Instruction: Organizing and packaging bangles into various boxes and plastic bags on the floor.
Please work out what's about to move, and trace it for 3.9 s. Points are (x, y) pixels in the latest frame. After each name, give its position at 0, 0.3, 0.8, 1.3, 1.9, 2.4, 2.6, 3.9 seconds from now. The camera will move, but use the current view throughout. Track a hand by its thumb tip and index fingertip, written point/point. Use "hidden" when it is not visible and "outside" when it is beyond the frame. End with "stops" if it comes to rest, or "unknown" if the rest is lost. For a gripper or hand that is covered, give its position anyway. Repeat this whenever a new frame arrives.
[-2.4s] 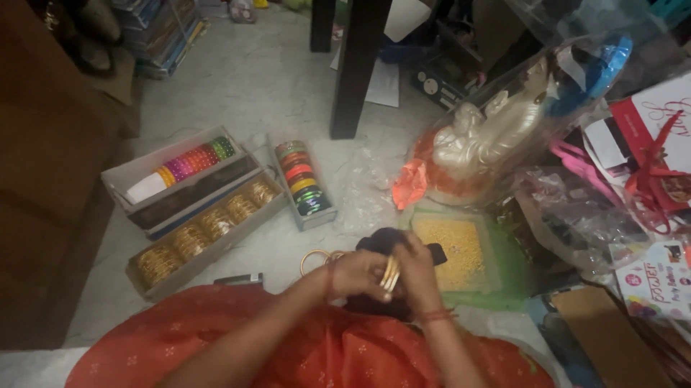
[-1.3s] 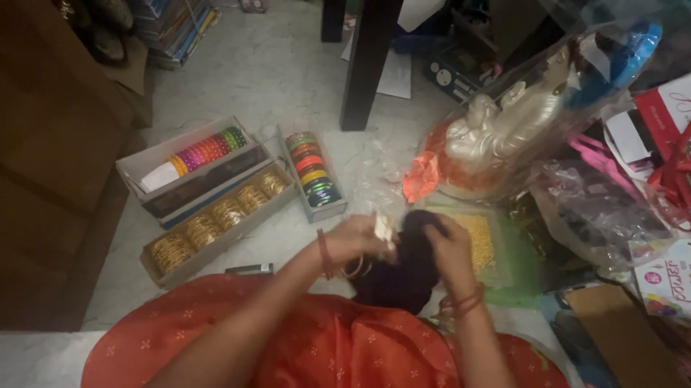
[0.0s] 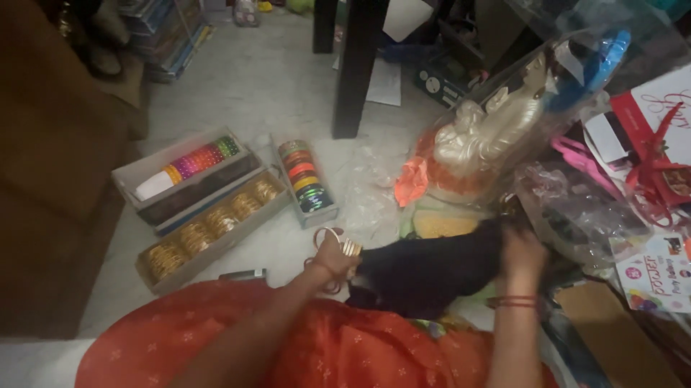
stack of gold and white bangles: (350, 248) (353, 242) (374, 256) (352, 263) (351, 266) (350, 259) (343, 251) (314, 217)
black cloth: (430, 272) (466, 266) (395, 279) (388, 285) stops
clear plastic bag with orange piece: (391, 189) (391, 189) (391, 189) (391, 189) (377, 226) (373, 250) (378, 247) (369, 205)
left hand: (357, 262)/(343, 230) (361, 237)/(359, 226) (385, 270)/(375, 242) (370, 254)/(367, 256) (367, 229)/(359, 247) (355, 264)/(353, 263) (349, 261)/(344, 258) (338, 227)/(322, 223)
right hand: (506, 228)/(519, 232) (558, 230)/(561, 226) (388, 240)/(394, 229) (411, 238)/(407, 221) (367, 263)/(360, 245) (394, 244)/(408, 225) (386, 258)/(396, 244) (398, 232)/(392, 235)

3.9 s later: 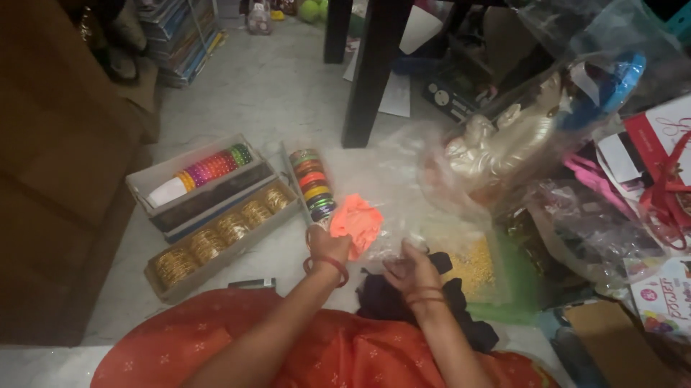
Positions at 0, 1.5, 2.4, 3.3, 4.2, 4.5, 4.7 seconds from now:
stack of gold and white bangles: (322, 227) hidden (345, 274) (362, 270) (367, 289) (369, 291) (368, 295)
clear plastic bag with orange piece: (378, 216) (368, 239) (389, 245) (381, 258) (374, 265) (371, 257) (370, 259)
left hand: (346, 237)/(329, 233) (343, 247)/(338, 251) (361, 257)/(359, 264) (373, 270)/(370, 265) (368, 305)/(375, 307) (374, 305)/(376, 309) (356, 313)/(373, 300)
right hand: (407, 243)/(399, 247) (402, 282)/(397, 275) (397, 277)/(393, 266) (378, 306)/(371, 298) (391, 289)/(387, 269) (377, 297)/(365, 270) (374, 304)/(362, 277)

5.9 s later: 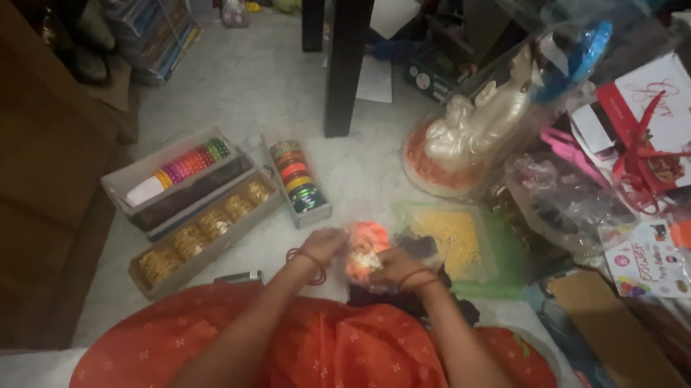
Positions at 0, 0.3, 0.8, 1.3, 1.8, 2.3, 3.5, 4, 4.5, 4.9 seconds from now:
stack of gold and white bangles: (367, 262) (392, 232) (405, 221) (381, 238) (379, 240) (372, 241) (365, 241) stops
clear plastic bag with orange piece: (370, 247) (375, 231) (384, 250) (372, 266) (367, 252) (375, 264) (384, 272) (379, 272) (374, 279) (372, 275)
left hand: (337, 238)/(338, 240) (353, 224)/(360, 216) (361, 239)/(370, 228) (365, 229)/(365, 227) (355, 243)/(367, 231) (348, 235)/(377, 227) (361, 246)/(374, 230) (360, 244)/(370, 229) (361, 242)/(373, 228) (357, 236)/(367, 222)
right hand: (367, 278)/(372, 273) (381, 237)/(388, 247) (400, 234)/(391, 230) (369, 250)/(365, 243) (370, 254)/(365, 246) (369, 260)/(361, 257) (360, 259)/(355, 251) (381, 259)/(377, 229) (365, 263)/(369, 223) (361, 261)/(366, 226)

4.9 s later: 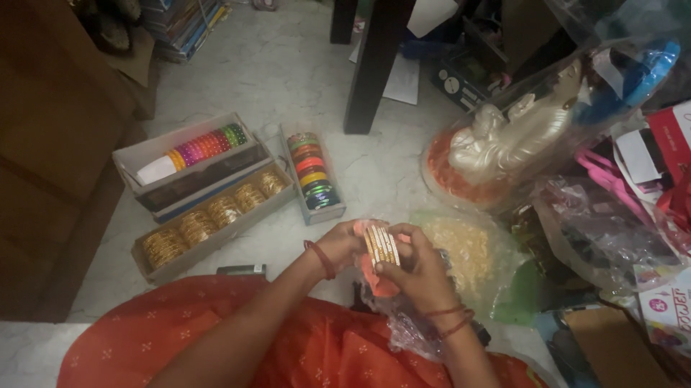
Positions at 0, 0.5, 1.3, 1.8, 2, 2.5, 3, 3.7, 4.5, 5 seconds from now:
stack of gold and white bangles: (382, 247) (383, 250) (388, 264) (385, 265) (383, 263) stops
clear plastic bag with orange piece: (387, 282) (386, 284) (398, 293) (399, 296) (397, 294) (388, 297) stops
left hand: (374, 241)/(385, 226) (377, 242)/(388, 228) (379, 259)/(394, 242) (380, 259)/(394, 243) (378, 260)/(393, 243) (373, 257)/(384, 243) stops
right hand: (378, 267)/(387, 233) (382, 275)/(382, 235) (389, 264)/(391, 238) (394, 266)/(395, 233) (395, 291)/(397, 235) (379, 289)/(373, 237) stops

